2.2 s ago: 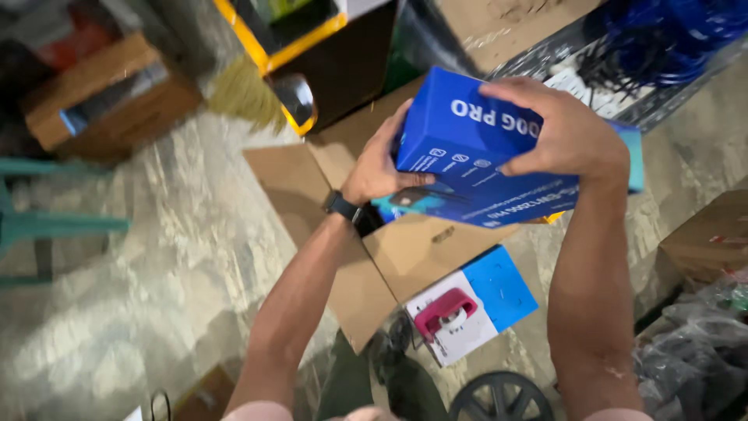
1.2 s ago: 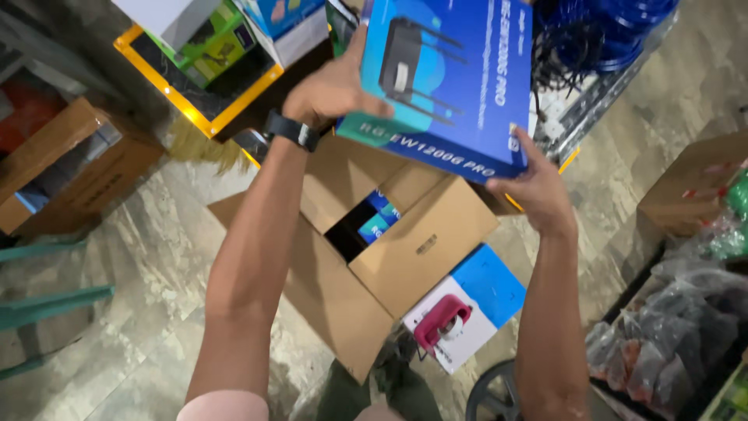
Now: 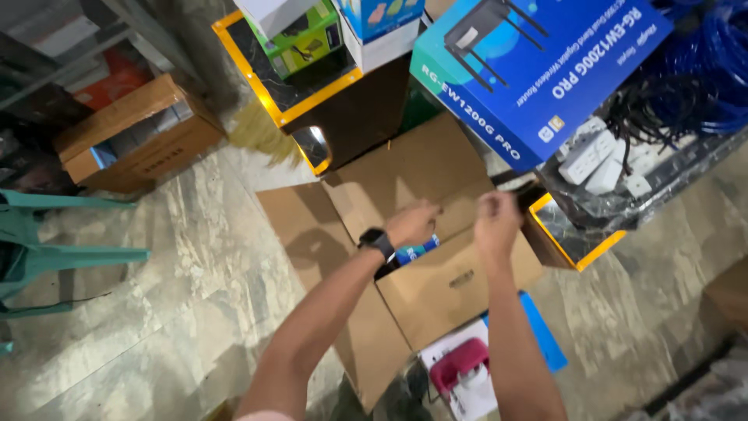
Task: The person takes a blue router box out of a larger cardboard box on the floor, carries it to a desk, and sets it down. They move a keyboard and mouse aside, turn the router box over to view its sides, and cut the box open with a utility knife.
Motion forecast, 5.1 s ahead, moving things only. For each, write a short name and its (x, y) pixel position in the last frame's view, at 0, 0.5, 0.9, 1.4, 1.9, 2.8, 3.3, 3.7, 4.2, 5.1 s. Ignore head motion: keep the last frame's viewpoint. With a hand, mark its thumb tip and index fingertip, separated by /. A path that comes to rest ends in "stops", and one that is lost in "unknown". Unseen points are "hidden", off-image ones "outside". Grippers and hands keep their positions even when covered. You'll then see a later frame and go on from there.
blue router box: (408, 253) (408, 253) (408, 253) (421, 282) (416, 294) (408, 282) (398, 260) (403, 249) (396, 277) (237, 260)
large brown cardboard box: (397, 246) (405, 257) (403, 275) (414, 285) stops
left hand: (428, 225)/(440, 216) (408, 289)/(407, 266) (414, 292)/(406, 291) (431, 297)/(430, 292) (422, 308)/(434, 289) (411, 308)/(436, 283) (416, 304)/(446, 263) (446, 325)/(479, 264) (412, 325)/(427, 270) (232, 311)/(209, 293)
right hand: (486, 201)/(489, 198) (431, 283)/(425, 274) (435, 291)/(430, 282) (436, 303)/(441, 282) (447, 340)/(447, 323) (447, 313)/(452, 289) (439, 325)/(462, 269) (469, 341)/(495, 261) (438, 340)/(439, 274) (255, 348)/(293, 285)

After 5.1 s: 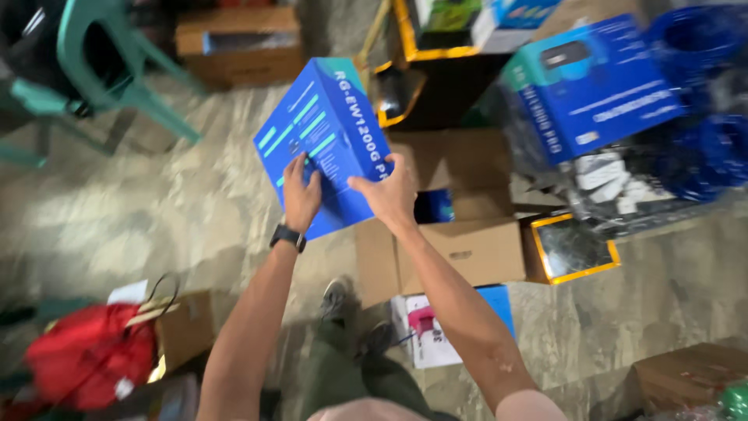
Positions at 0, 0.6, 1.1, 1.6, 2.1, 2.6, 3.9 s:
blue router box: (325, 146) (409, 168) (445, 184) (416, 195) (452, 218) (506, 200) (614, 109)
left hand: (315, 174)/(303, 156) (404, 198)/(393, 181) (436, 218)/(440, 196) (411, 212)/(423, 218) (422, 216)/(423, 218) (420, 160)/(421, 167) (540, 89)/(533, 85)
right hand: (352, 181)/(389, 156) (416, 205)/(449, 182) (464, 213)/(494, 189) (458, 233)/(448, 205) (477, 244)/(488, 207) (559, 233)/(576, 175) (573, 173)/(586, 136)

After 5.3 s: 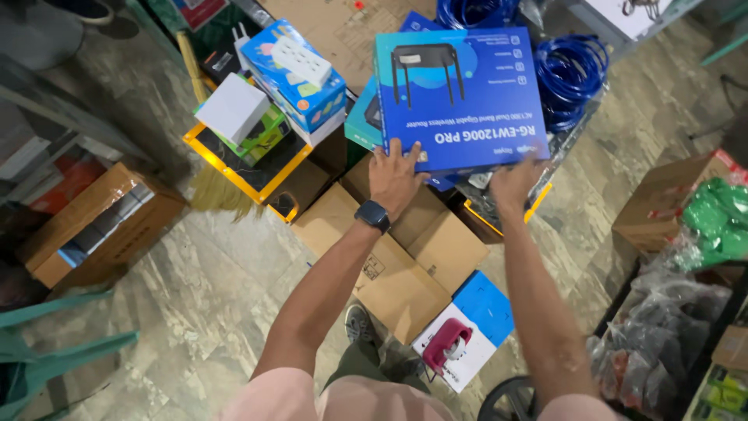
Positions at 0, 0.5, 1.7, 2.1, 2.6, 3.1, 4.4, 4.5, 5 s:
blue router box: (460, 99) (460, 96) (444, 95) (441, 94) (444, 106) (452, 92) (388, 259) (353, 274) outside
left hand: (426, 177)/(419, 143) (440, 200)/(445, 182) (370, 135)/(348, 129) (362, 114)/(371, 115) (374, 136)/(366, 135) (383, 134)/(377, 127) (418, 264)/(390, 191) (385, 279)/(352, 212) outside/(96, 408)
right hand: (508, 161)/(540, 135) (483, 149)/(520, 127) (488, 140)/(488, 130) (509, 137)/(487, 134) (517, 161)/(495, 153) (520, 144)/(522, 140) (461, 251)/(449, 187) (410, 274)/(378, 202) (191, 416)/(115, 387)

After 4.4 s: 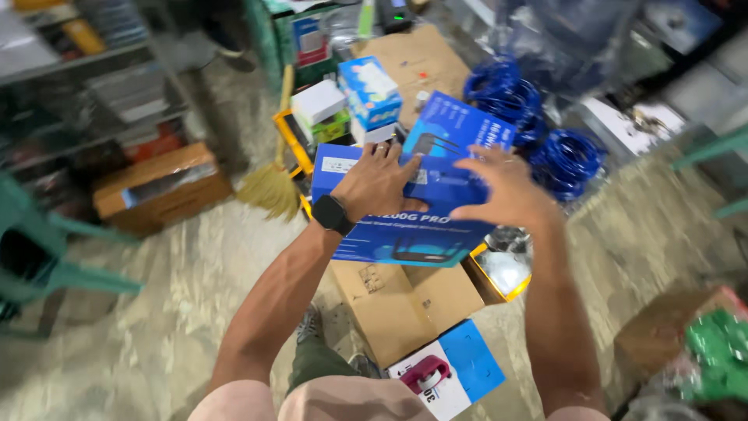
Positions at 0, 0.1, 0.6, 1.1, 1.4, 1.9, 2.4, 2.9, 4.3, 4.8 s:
blue router box: (403, 208) (375, 212) (209, 273) outside outside outside outside outside outside hidden
left hand: (425, 213)/(419, 156) (397, 218)/(388, 165) (205, 271)/(171, 231) outside outside outside outside outside unknown
right hand: (458, 217)/(460, 167) (416, 229)/(408, 166) (225, 268)/(188, 225) outside outside outside outside outside unknown

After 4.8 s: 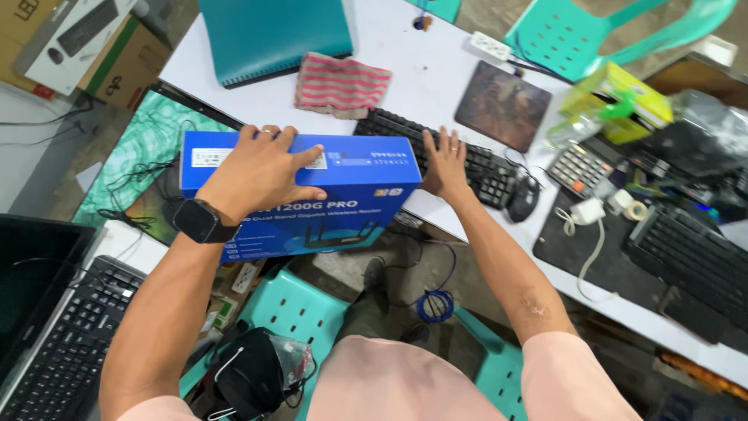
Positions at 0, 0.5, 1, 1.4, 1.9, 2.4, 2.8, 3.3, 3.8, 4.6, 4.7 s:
blue router box: (302, 193) (326, 174) (344, 165) (342, 141) (316, 108) (304, 109) (312, 107) stops
black keyboard: (435, 158) (466, 168) (483, 175) (483, 175) (483, 175) (476, 169) (473, 168) (464, 176) (463, 184) (500, 191) (513, 199)
black wired mouse: (522, 198) (522, 198) (522, 198) (522, 198) (522, 198) (522, 198) (558, 207) (557, 231) (554, 236) (598, 242) (600, 255)
left hand: (321, 200)/(318, 152) (337, 171)/(339, 129) (351, 131)/(354, 97) (323, 61)/(317, 37) (341, 166)/(327, 118) (377, 186)/(370, 142) (447, 212)/(489, 167) (472, 208)/(518, 182) (463, 218)/(508, 178) (506, 235)/(556, 194) (516, 243)/(572, 203)
right hand: (411, 185)/(427, 130) (456, 201)/(466, 143) (440, 166)/(420, 153) (406, 140)/(416, 115) (378, 99)/(384, 100) (425, 148)/(437, 130) (551, 213)/(565, 204) (538, 241)/(568, 235) (535, 249)/(556, 227) (589, 244)/(621, 238) (605, 256)/(644, 258)

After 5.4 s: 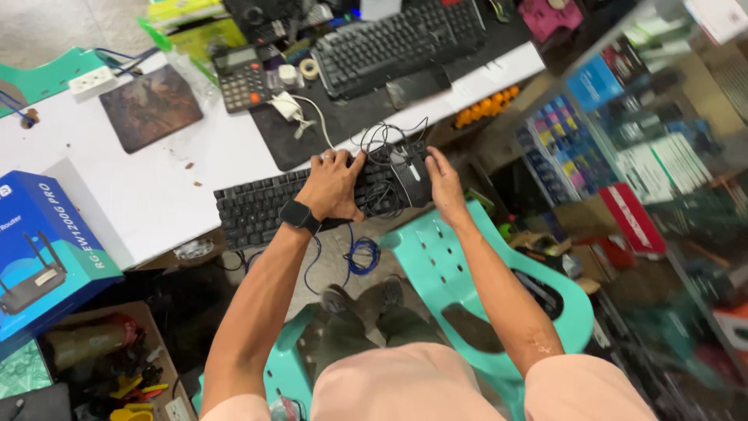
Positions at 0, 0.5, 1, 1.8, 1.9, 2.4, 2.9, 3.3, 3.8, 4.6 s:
black keyboard: (321, 196) (392, 258) (479, 383) outside outside outside outside outside outside outside
black wired mouse: (410, 175) (495, 280) outside outside outside outside hidden hidden hidden outside
left hand: (356, 218)/(359, 150) (417, 287)/(443, 214) (484, 407)/(537, 351) outside outside outside outside outside outside outside
right hand: (429, 160)/(428, 149) (494, 255)/(518, 229) (530, 413)/(536, 390) outside outside outside outside outside outside outside

